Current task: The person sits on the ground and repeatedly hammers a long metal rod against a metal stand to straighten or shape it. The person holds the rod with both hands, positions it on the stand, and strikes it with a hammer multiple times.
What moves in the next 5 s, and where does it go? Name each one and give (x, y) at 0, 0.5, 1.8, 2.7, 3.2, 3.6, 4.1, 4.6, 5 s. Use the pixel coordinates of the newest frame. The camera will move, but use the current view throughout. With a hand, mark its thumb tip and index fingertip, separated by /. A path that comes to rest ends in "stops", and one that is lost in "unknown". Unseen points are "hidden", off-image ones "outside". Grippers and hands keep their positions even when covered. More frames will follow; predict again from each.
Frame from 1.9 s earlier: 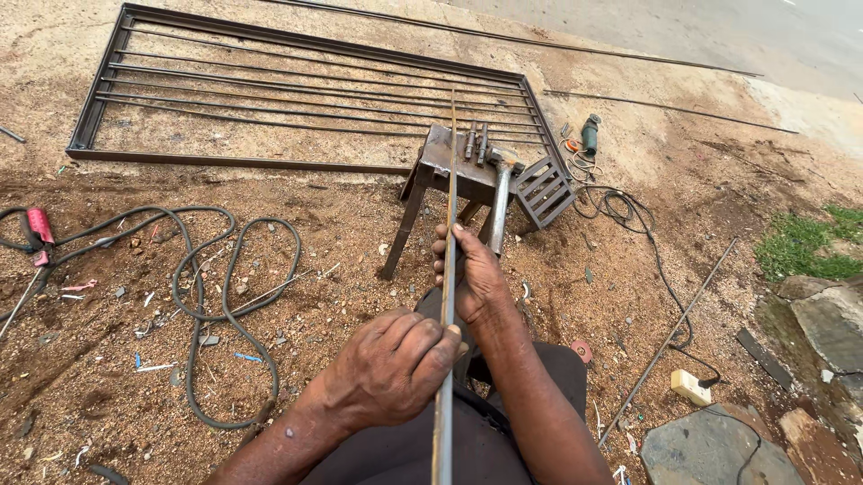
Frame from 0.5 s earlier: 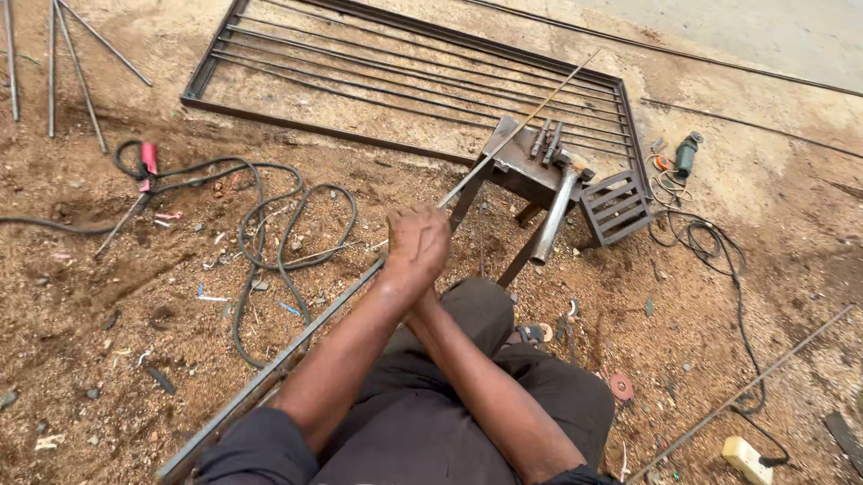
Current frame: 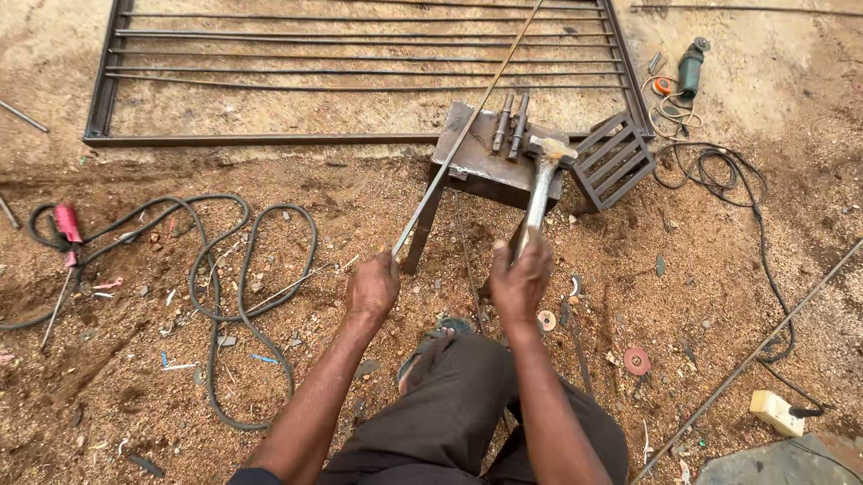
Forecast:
long square metal rod: (434, 182) (463, 169) (471, 144) (460, 175) (460, 189) (433, 171) (450, 199) (426, 205) (388, 209)
steel-handled hammer: (541, 191) (536, 198) (537, 100) (526, 122) (537, 197) (543, 192) stops
left hand: (392, 259)/(394, 268) (430, 234)/(427, 228) (387, 267)/(391, 251) (330, 385)/(334, 363) (308, 385)/(308, 366) (263, 342)/(261, 307) (471, 421)/(483, 379) (411, 377)/(375, 351) (369, 414)/(315, 386)
right hand: (493, 249)/(521, 239) (515, 238)/(533, 233) (519, 166)/(549, 138) (512, 177)/(538, 152) (526, 209)/(528, 206) (496, 197)/(505, 188) (478, 189)/(454, 183) (459, 227)/(434, 215) (421, 263)/(386, 260)

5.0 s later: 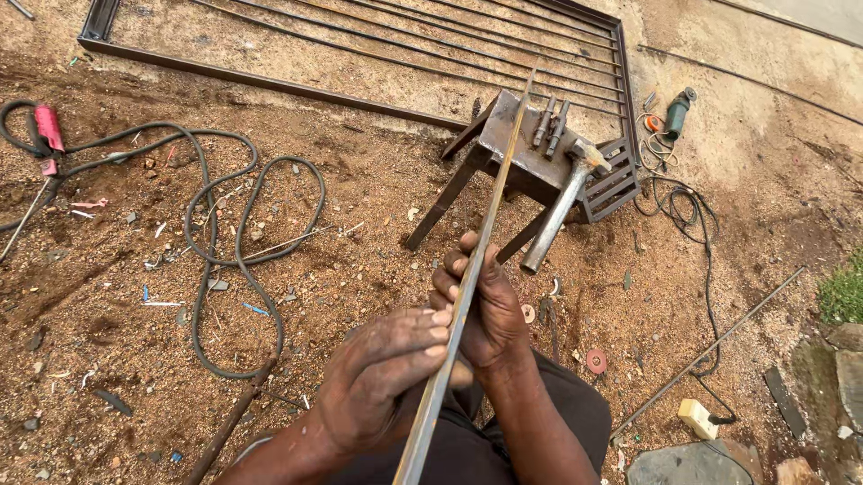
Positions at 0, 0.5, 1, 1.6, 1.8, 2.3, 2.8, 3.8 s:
long square metal rod: (498, 195) (505, 188) (504, 172) (473, 181) (444, 195) (457, 186) (457, 187) (463, 173)
left hand: (469, 387)/(439, 355) outside/(416, 454) (347, 481)/(394, 439) (450, 390)/(440, 355) (397, 321)/(390, 277) (321, 340)/(316, 320) (298, 374)/(293, 358) (313, 348)/(310, 349)
right hand: (498, 250)/(466, 242) (522, 197)/(494, 188) (511, 199)/(491, 181) (464, 215)/(452, 203) (424, 226)/(411, 217) (500, 230)/(521, 218) (543, 221)/(550, 222) (538, 230)/(548, 230)

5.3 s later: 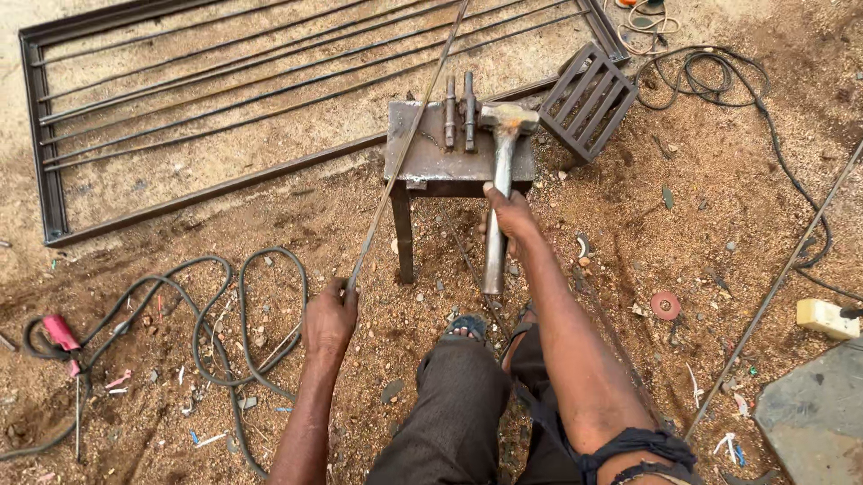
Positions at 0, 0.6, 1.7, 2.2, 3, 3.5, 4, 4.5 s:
long square metal rod: (407, 141) (426, 117) (407, 172) (333, 194) (123, 260) (396, 154) (418, 133) (442, 104)
steel-handled hammer: (502, 178) (507, 177) (492, 172) (497, 154) (513, 151) stops
left hand: (349, 294)/(345, 290) (362, 267)/(357, 269) (392, 195)/(392, 193) (312, 228)/(307, 236) (135, 142)/outside (228, 387)/(217, 359) (355, 370)/(360, 355) (438, 223)/(453, 227)
right hand: (488, 190)/(492, 200) (488, 245)/(480, 245) (480, 231)/(479, 237) (479, 216)/(503, 204) (134, 219)/(131, 199) (404, 110)/(386, 141) (401, 176)/(395, 179) (454, 161)/(434, 168)

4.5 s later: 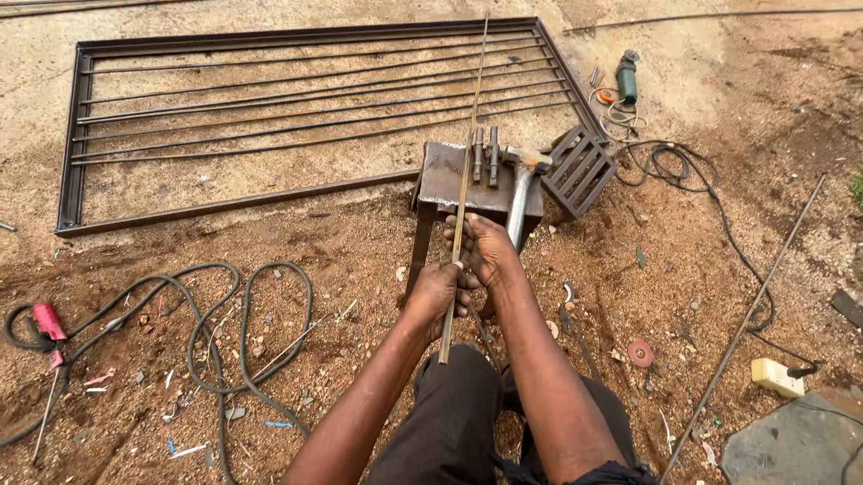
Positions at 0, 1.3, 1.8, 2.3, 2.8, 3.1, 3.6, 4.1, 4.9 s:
long square metal rod: (468, 162) (484, 158) (450, 193) (429, 204) (432, 208) (425, 206) (422, 196) (449, 165) (466, 150)
steel-handled hammer: (519, 202) (519, 202) (514, 219) (515, 210) (468, 192) (491, 164) (482, 238) (494, 243) (513, 237)
left hand: (457, 259)/(469, 263) (474, 231)/(480, 237) (427, 317)/(422, 307) (401, 313)/(402, 309) (405, 321)/(407, 317) (387, 351)/(391, 350) (391, 317)/(392, 309) (436, 242)/(441, 246) (424, 233)/(424, 241)
right hand: (472, 209)/(453, 214) (497, 206)/(488, 208) (503, 238)/(509, 238) (499, 249)/(513, 237) (468, 224)/(485, 202) (475, 217)/(491, 195) (469, 264)/(480, 257) (483, 246)/(476, 255) (498, 302)/(488, 292)

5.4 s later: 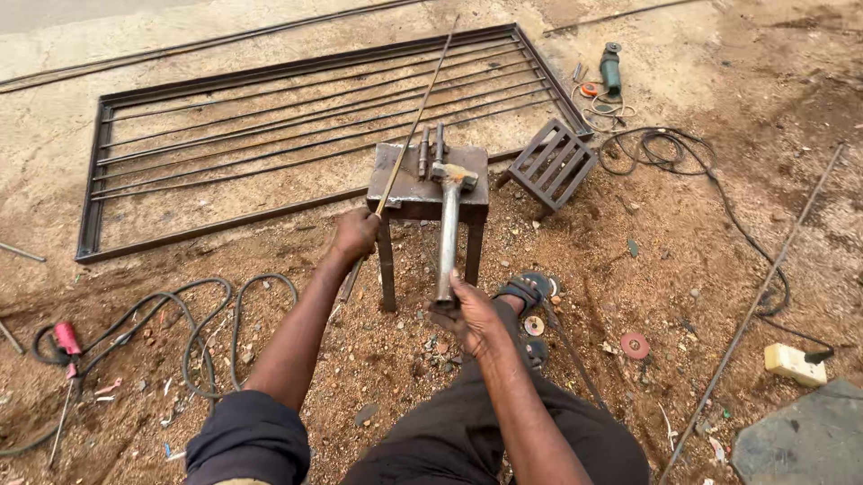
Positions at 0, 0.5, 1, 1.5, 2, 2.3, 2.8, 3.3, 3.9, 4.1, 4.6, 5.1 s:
long square metal rod: (405, 145) (403, 166) (383, 193) (378, 214) (366, 219) (377, 217) (380, 214) (372, 176) (382, 164) (379, 163) (388, 160) (392, 155)
steel-handled hammer: (449, 225) (446, 237) (445, 239) (454, 246) (439, 182) (400, 192) (402, 187) (454, 236) (458, 229) (452, 236) (448, 239) (462, 220)
left hand: (374, 216)/(379, 224) (394, 244)/(407, 244) (387, 250)/(402, 254) (342, 355)/(362, 345) (320, 397)/(333, 397) (327, 404)/(340, 403) (317, 424)/(332, 419) (349, 307)/(357, 306) (381, 244)/(397, 250) (378, 240)/(390, 245) stops
right hand: (453, 272)/(440, 282) (426, 285)/(430, 289) (436, 282)/(437, 288) (452, 259)/(438, 275) (416, 242)/(438, 228) (402, 226)/(418, 221) (407, 223)/(421, 224) (443, 250)/(444, 265) (447, 244)/(446, 259) (441, 247)/(440, 261) (445, 273)/(445, 268) (468, 248)/(470, 244)

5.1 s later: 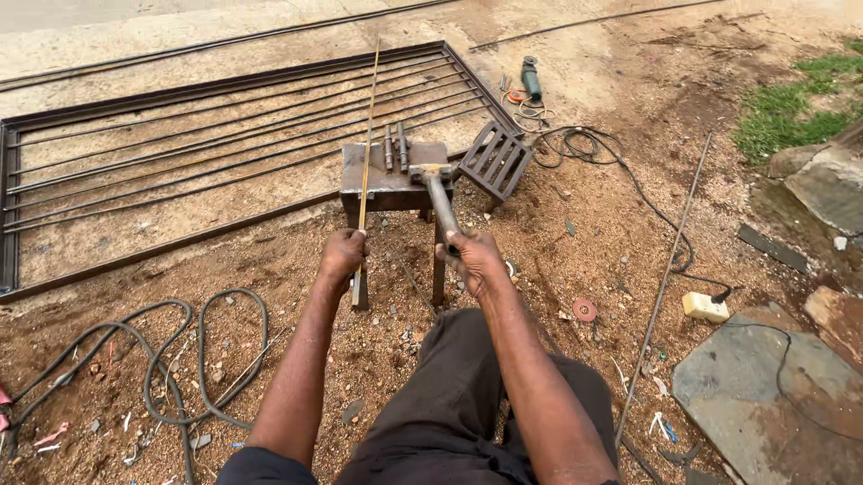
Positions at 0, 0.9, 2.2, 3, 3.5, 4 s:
long square metal rod: (368, 155) (372, 145) (365, 155) (369, 167) (365, 170) (360, 137)
steel-handled hammer: (441, 209) (441, 214) (435, 224) (438, 223) (434, 232) (437, 217)
left hand: (364, 234)/(369, 239) (366, 237)/(369, 245) (381, 233)/(391, 228) (380, 271)/(386, 276) (376, 261)/(384, 261) (386, 203)/(397, 216)
right hand: (449, 233)/(449, 231) (449, 243)/(442, 241) (436, 260)/(436, 264) (436, 231)/(428, 241) (431, 247)/(424, 259) (429, 238)/(423, 250)

